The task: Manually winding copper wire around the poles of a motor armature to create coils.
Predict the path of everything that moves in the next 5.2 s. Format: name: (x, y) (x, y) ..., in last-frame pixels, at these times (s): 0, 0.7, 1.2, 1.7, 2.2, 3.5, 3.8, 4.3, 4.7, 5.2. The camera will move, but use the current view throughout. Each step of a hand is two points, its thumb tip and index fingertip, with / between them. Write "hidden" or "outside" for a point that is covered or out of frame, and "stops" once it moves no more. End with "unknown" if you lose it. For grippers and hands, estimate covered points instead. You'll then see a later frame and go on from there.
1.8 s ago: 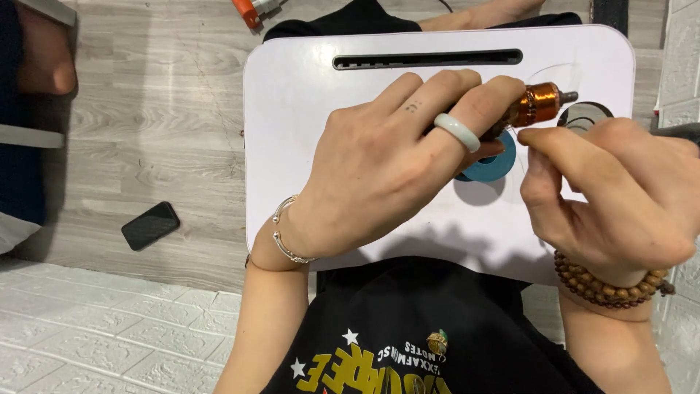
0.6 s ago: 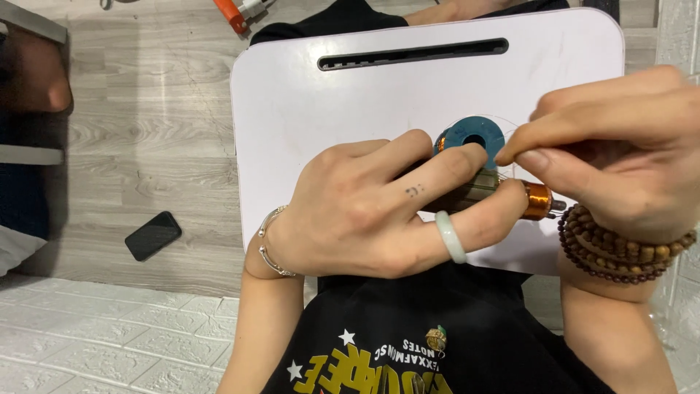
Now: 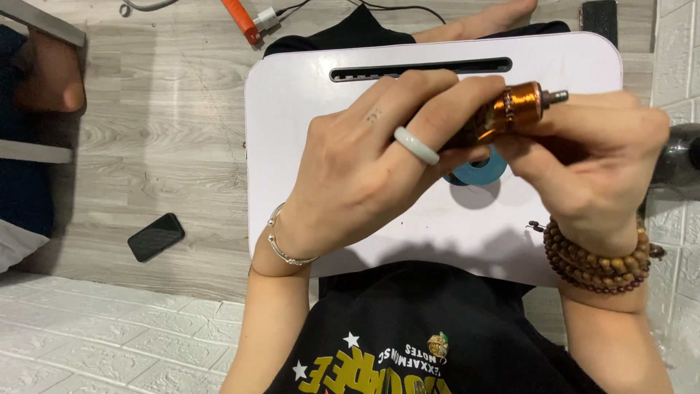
motor armature with copper windings: (490, 118) (498, 137) (505, 173) (485, 198) (481, 200) (485, 127) (489, 123) (493, 150) (507, 178) (516, 210)
thin copper wire strand: hidden hidden (509, 157) (515, 173) (499, 167) (486, 153) (489, 144) (491, 156) (493, 167) (496, 180)
left hand: (485, 133)/(492, 80) (474, 124)/(486, 109) (485, 151)/(493, 138) (484, 187)/(500, 226) (463, 179)/(521, 225) (479, 143)/(484, 91) (465, 114)/(478, 89) (449, 132)/(482, 119) (470, 148)/(484, 156) (480, 188)/(493, 199)
right hand: (493, 132)/(502, 125) (547, 141)/(520, 142) (524, 143)/(513, 140) (526, 146)/(514, 152) (517, 140)/(508, 149) (497, 143)/(499, 146) (522, 149)/(505, 150) (534, 134)/(514, 137) (525, 153)/(515, 146) (509, 162)/(502, 167)

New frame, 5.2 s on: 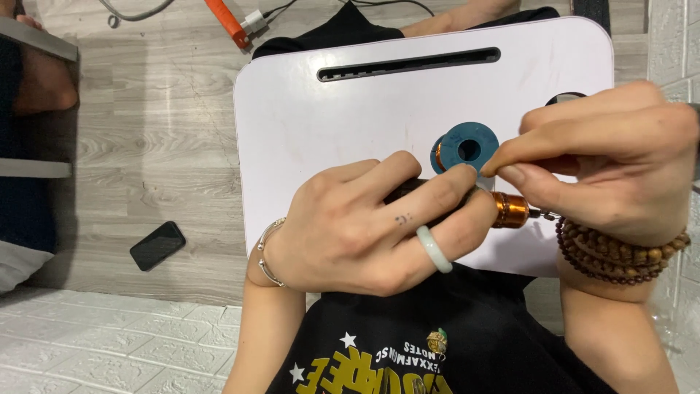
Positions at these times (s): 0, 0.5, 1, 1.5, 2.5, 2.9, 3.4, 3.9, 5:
motor armature with copper windings: (499, 208) (477, 141) (465, 117) (476, 148) (500, 200) (474, 135) (476, 114) (484, 157) (460, 108)
thin copper wire strand: (482, 176) (475, 158) (467, 141) (475, 150) (491, 170) (481, 161) (469, 150) hidden (469, 126)
left hand: (461, 188)/(476, 198) (476, 157)/(474, 104) (427, 119)/(457, 73) (446, 138)/(461, 114) (464, 183)/(486, 181) (452, 140)/(467, 103) (433, 104)/(459, 91) (458, 144)/(468, 130) (455, 116)/(450, 72)
right hand: (495, 158)/(488, 162) (477, 139)/(477, 128) (484, 132)/(481, 140) (511, 144)/(498, 129) (497, 156)/(489, 157) (480, 141)/(470, 127) (485, 143)/(485, 150) (513, 131)/(497, 127) (475, 112)/(476, 125)

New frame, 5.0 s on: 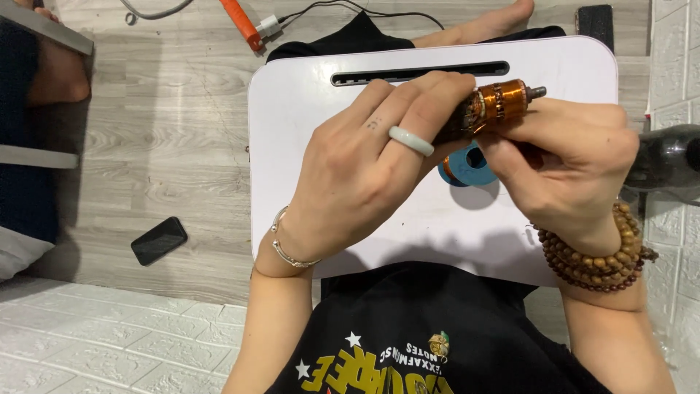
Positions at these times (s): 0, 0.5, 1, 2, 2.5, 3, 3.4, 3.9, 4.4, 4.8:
motor armature with copper windings: (472, 114) (483, 134) (497, 180) (483, 114) (492, 148) (506, 193) (478, 121) (491, 137) (510, 189) (500, 186)
thin copper wire strand: (477, 134) (487, 143) (498, 153) (501, 132) (502, 122) (499, 129) (497, 134) (494, 142) (502, 152) (487, 145)
left hand: (467, 121)/(465, 80) (449, 119)/(470, 106) (488, 169)/(487, 149) (444, 104)/(467, 83) (457, 135)/(477, 122) (482, 183)/(502, 168) (462, 128)/(466, 90) (458, 124)/(479, 112) (479, 171)/(498, 167) (472, 180)/(493, 156)
right hand: (484, 121)/(484, 134) (508, 156)/(502, 136) (513, 139)/(503, 136) (499, 160)/(497, 130) (516, 129)/(511, 124) (492, 128)/(486, 130) (483, 147)/(485, 148) (507, 155)/(502, 139) (516, 138)/(509, 137) (501, 139)/(489, 144)

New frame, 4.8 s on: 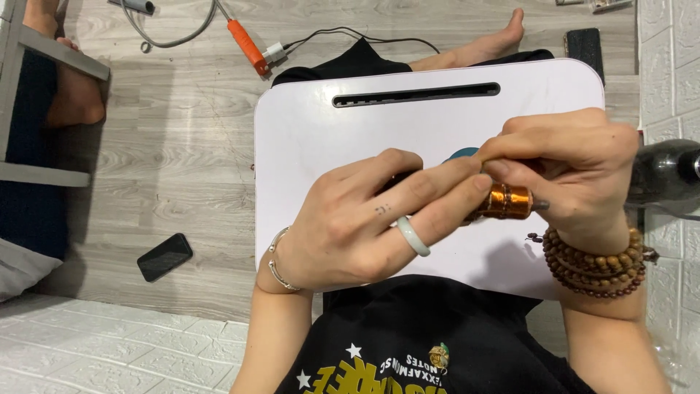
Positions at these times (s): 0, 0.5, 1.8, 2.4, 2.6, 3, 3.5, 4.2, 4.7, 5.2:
motor armature with copper windings: (487, 201) (462, 132) (473, 159) (465, 133) (467, 142) (474, 172) (488, 202) (504, 195) (467, 135) (484, 155)
thin copper wire strand: (478, 164) (462, 156) hidden (471, 154) (472, 156) (473, 163) (474, 169) hidden hidden (491, 170)
left hand: (462, 196)/(479, 174) (429, 124)/(449, 104) (454, 160)/(465, 127) (429, 123)/(452, 109) (443, 133)/(453, 120) (432, 154)/(459, 145) (457, 192)/(477, 187) (480, 181)/(498, 166) (463, 144)/(464, 100) (457, 146)/(476, 126)
right hand: (489, 158)/(479, 163) (471, 158)/(469, 152) (475, 152)/(486, 167) (477, 169)/(484, 153) (484, 162)/(481, 150) (485, 155)/(489, 145) (484, 159)/(482, 160) (483, 189)/(483, 176) (480, 153)/(484, 147) (504, 189)/(499, 170)

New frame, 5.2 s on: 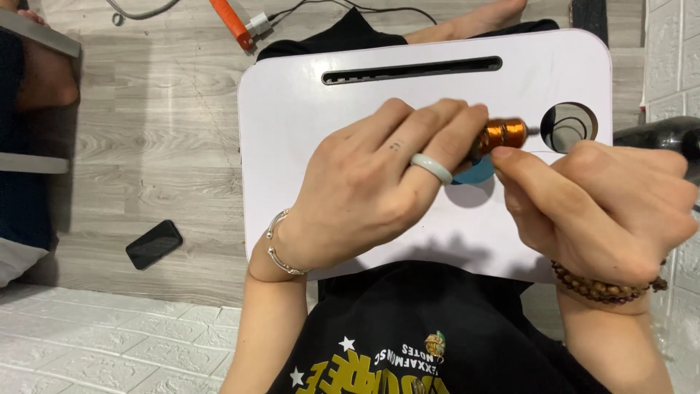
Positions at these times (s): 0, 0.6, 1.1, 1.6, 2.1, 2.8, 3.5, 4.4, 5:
motor armature with copper windings: (486, 138) (505, 201) (481, 133) (473, 116) (488, 161) (481, 168) (480, 137) (494, 163) (472, 124)
thin copper wire strand: (492, 154) (501, 165) (491, 153) (480, 141) hidden hidden hidden hidden hidden
left hand: (455, 127)/(478, 104) (483, 192)/(499, 172) (466, 135)/(486, 93) (448, 107)/(464, 75) (459, 149)/(482, 117) (467, 169)/(474, 121) (454, 136)/(470, 104) (480, 167)/(489, 128) (436, 119)/(465, 80)
right hand: (507, 176)/(500, 154) (515, 147)/(506, 147) (488, 123)/(516, 163) (497, 163)/(493, 145) (508, 148)/(506, 128) (497, 175)/(475, 141) (492, 136)/(487, 137) (500, 159)/(480, 142) (481, 138)/(486, 149)

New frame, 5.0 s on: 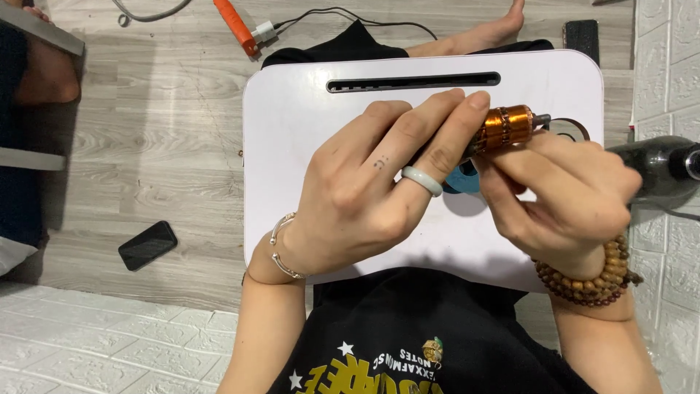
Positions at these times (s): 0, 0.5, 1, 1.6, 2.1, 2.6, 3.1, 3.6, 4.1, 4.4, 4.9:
motor armature with copper windings: (483, 134) (496, 163) (522, 216) (522, 224) (509, 202) (470, 119) (489, 184) (491, 196) (474, 119) (473, 133) (472, 178)
thin copper wire strand: hidden hidden (507, 181) (522, 167) (486, 153) (468, 141) hidden hidden hidden (474, 154) (465, 171)
left hand: (449, 128)/(478, 92) (486, 174)/(493, 126) (517, 218)/(518, 190) (507, 216)/(512, 202) (493, 199)/(494, 183) (447, 109)/(455, 95) (471, 174)/(479, 155) (474, 195)/(484, 162) (471, 134)/(475, 69) (440, 129)/(465, 98) (436, 167)/(461, 147)
right hand: (486, 148)/(490, 159) (515, 161)/(513, 151) (519, 174)/(512, 169) (528, 146)/(529, 146) (502, 143)/(496, 152) (479, 157)/(477, 142) (508, 171)/(500, 155) (497, 156)/(487, 154) (490, 142)/(491, 140) (486, 159)/(487, 151) (485, 150)/(485, 145)

